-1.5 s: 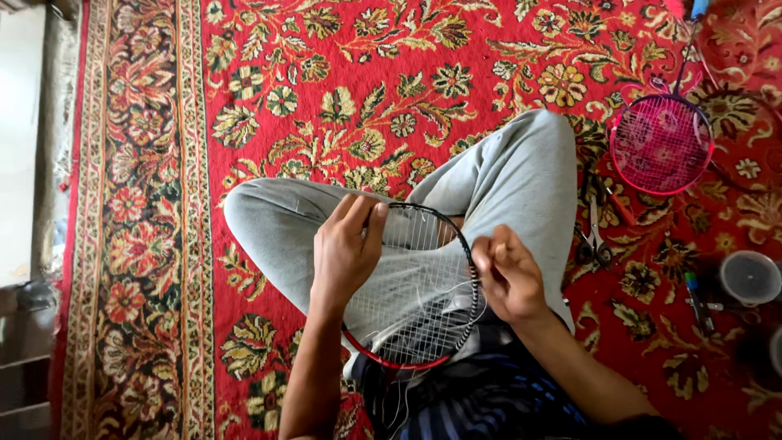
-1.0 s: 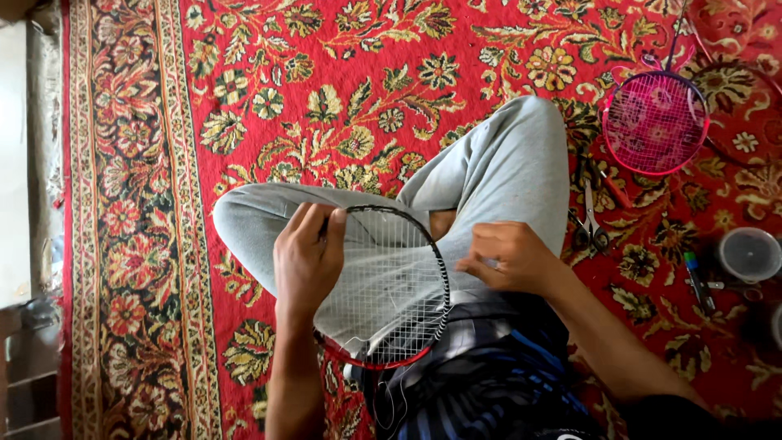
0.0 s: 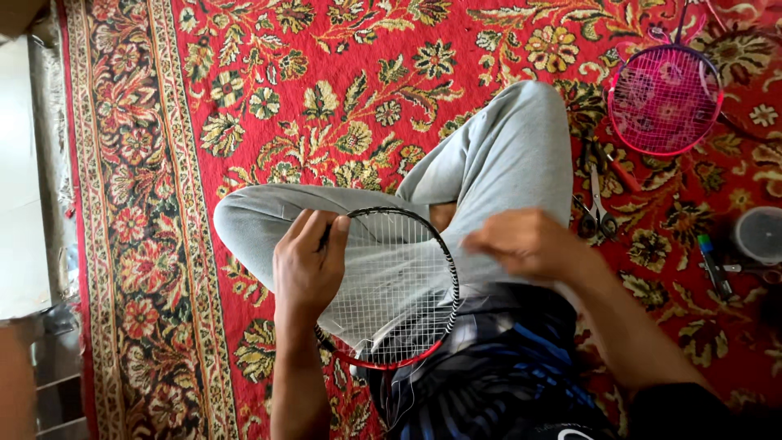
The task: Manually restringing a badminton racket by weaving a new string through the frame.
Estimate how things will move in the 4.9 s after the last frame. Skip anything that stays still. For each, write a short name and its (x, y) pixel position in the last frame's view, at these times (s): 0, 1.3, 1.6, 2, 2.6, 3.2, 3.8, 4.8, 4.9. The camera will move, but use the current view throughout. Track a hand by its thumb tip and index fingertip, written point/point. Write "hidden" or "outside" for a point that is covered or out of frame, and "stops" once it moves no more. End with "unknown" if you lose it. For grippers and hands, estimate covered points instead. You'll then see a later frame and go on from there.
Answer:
black and red badminton racket: (386, 288) (378, 288) (386, 283) (386, 285) (393, 287) (384, 289) (391, 289) (358, 260) (361, 262)
white racket string: (459, 252) (490, 198) (481, 293) (499, 190) (472, 256) (479, 212) (473, 239) (505, 212) (482, 227)
left hand: (343, 216)/(342, 228) (338, 222)/(342, 231) (352, 215)/(356, 225) (349, 221)/(355, 227) (355, 215)/(362, 220) (348, 221)/(354, 226) (353, 219)/(357, 224) (326, 201)/(324, 198) (351, 218)/(348, 178)
right hand: (468, 245)/(458, 247) (537, 155)/(529, 142) (477, 239)/(459, 216) (534, 174)/(521, 169) (478, 250)/(466, 253) (509, 198)/(500, 161) (502, 222)/(484, 226) (516, 206)/(498, 207) (505, 224)/(487, 227)

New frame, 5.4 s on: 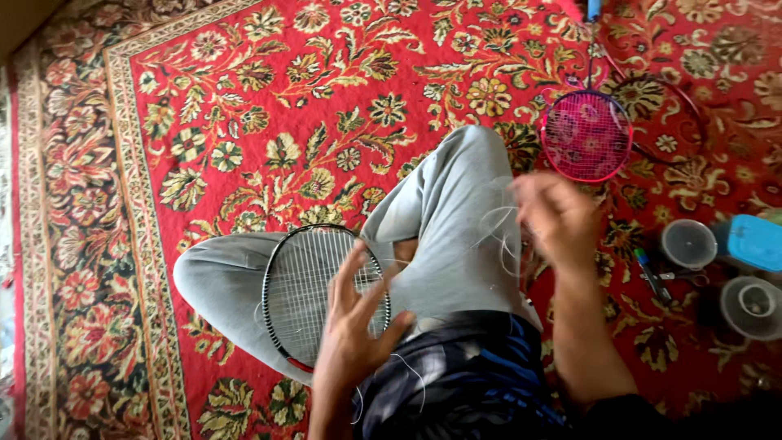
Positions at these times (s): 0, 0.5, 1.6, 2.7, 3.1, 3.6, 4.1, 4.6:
black and red badminton racket: (325, 299) (325, 299) (325, 299) (325, 299) (360, 304) (372, 304) stops
white racket string: (499, 232) (473, 270) (435, 278) (453, 318) (463, 311) (448, 330) stops
left hand: (411, 311)/(401, 281) (461, 317)/(459, 276) (437, 355)/(426, 333) (334, 292)/(307, 240) (325, 230)/(318, 233) (341, 229)/(330, 230) (345, 228)/(332, 230) (355, 246)/(332, 231)
right hand: (526, 193)/(513, 190) (489, 244)/(481, 239) (504, 230)/(494, 235) (476, 229)/(479, 229) (444, 255)/(442, 246) (429, 274)/(429, 273) (427, 275)/(426, 272) (428, 278)/(421, 255)

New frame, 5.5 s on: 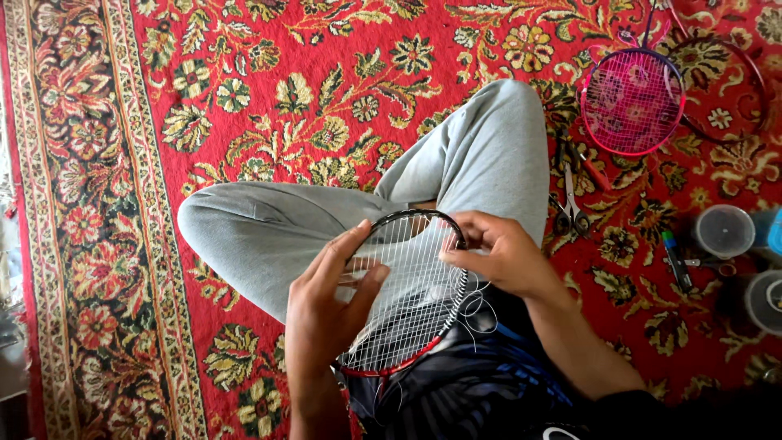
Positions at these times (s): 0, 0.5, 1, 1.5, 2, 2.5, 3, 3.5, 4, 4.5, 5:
white racket string: (477, 309) (479, 311) (487, 309) (483, 311) (482, 313) (484, 320) (487, 320) (493, 325) (369, 281) (362, 294) (359, 307)
left hand: (383, 269)/(369, 228) (394, 284)/(360, 226) (396, 284)/(361, 228) (396, 286)/(364, 232) (394, 286)/(363, 230) (392, 289)/(358, 226) (392, 285)/(349, 220) (354, 273)/(361, 259) (337, 280)/(346, 252) (344, 292)/(357, 269) (344, 301)/(357, 275)
right hand: (445, 257)/(441, 231) (440, 253)/(433, 204) (433, 248)/(421, 215) (423, 248)/(409, 206) (406, 247)/(393, 213) (395, 252)/(384, 222) (378, 255)/(369, 230) (366, 264)/(343, 241) (391, 299)/(394, 304) (362, 285)/(368, 285) (352, 292)/(360, 274)

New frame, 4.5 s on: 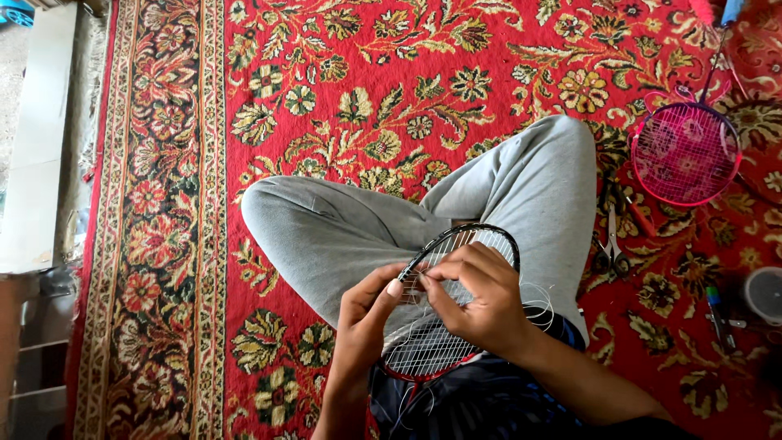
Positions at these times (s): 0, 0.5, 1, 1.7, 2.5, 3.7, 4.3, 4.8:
black and red badminton racket: (450, 303) (448, 304) (420, 320) (422, 291) (394, 284) (431, 298) stops
white racket string: (418, 287) (414, 299) (440, 348) (497, 283) (528, 239) (530, 305) (524, 307) (522, 310)
left hand: (398, 285)/(411, 267) (400, 292)/(413, 271) (412, 216)/(421, 215) (401, 213)/(388, 221) (364, 210)/(355, 217) (415, 224)/(399, 229) (417, 224)/(401, 227) (425, 230)/(404, 226)
right hand: (424, 276)/(430, 277) (412, 282)/(423, 267) (469, 321)/(461, 325) (505, 254)/(497, 247) (598, 215)/(600, 241) (515, 279)/(517, 280) (509, 280)/(508, 278) (505, 286)/(497, 257)

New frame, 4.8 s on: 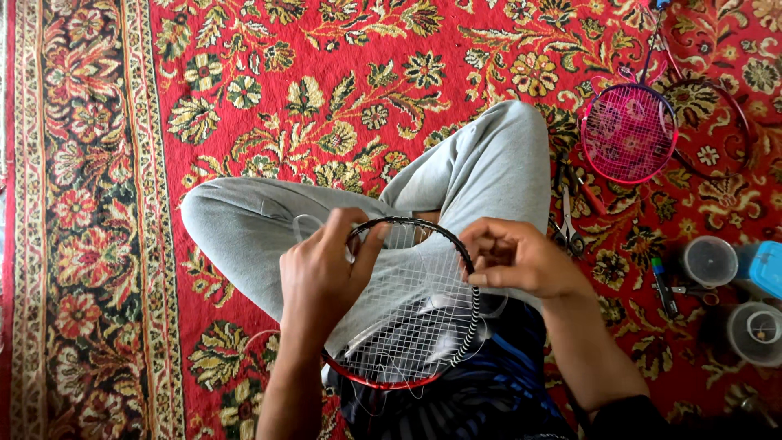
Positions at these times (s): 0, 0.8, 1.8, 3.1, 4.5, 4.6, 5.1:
black and red badminton racket: (398, 303) (404, 309) (411, 320) (405, 326) (399, 312) stops
white racket string: (486, 303) (480, 290) (453, 263) (410, 276) (376, 287) (374, 290) (368, 297)
left hand: (382, 230)/(360, 227) (370, 260)/(373, 250) (414, 296)/(383, 242) (411, 301)/(370, 226) (371, 297)/(370, 266) (371, 298)/(370, 265) (355, 304)/(379, 275)
right hand: (468, 280)/(459, 251) (464, 274)/(448, 230) (442, 261)/(432, 221) (413, 270)/(399, 233) (393, 281)/(387, 268) (387, 282)/(390, 277) (383, 283)/(392, 289)

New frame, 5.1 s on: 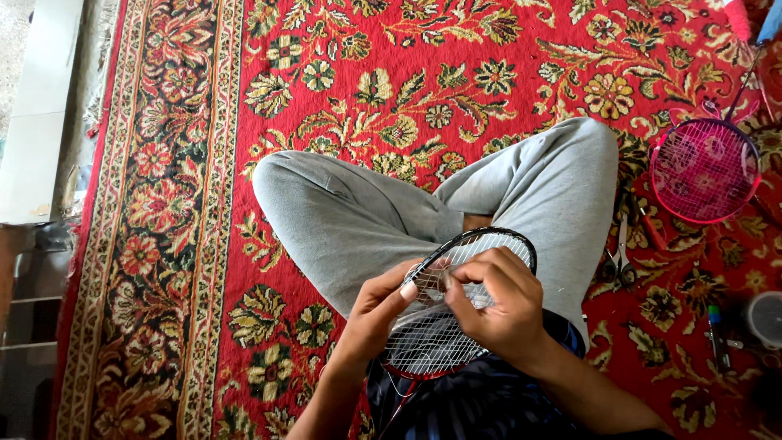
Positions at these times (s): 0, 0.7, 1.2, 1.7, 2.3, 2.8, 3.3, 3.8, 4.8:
black and red badminton racket: (458, 303) (458, 304) (427, 340) (445, 302) (405, 289) (437, 293) (434, 290) (447, 292) (446, 293)
white racket string: (434, 284) (430, 286) (413, 311) (524, 330) (534, 233) (513, 254) (579, 203) (517, 257) (541, 290)
left hand: (417, 289)/(441, 267) (415, 293)/(437, 266) (431, 255)/(453, 259) (432, 209)/(429, 219) (391, 213)/(378, 215) (424, 214)/(409, 220) (423, 216)/(407, 220) (442, 214)/(423, 219) (445, 215)/(427, 216)
right hand: (451, 273)/(457, 281) (440, 273)/(449, 278) (428, 311)/(423, 307) (601, 244)/(595, 250) (601, 187)/(622, 216) (526, 266)/(515, 243) (642, 171)/(636, 171) (525, 263)/(506, 236) (562, 257)/(567, 276)

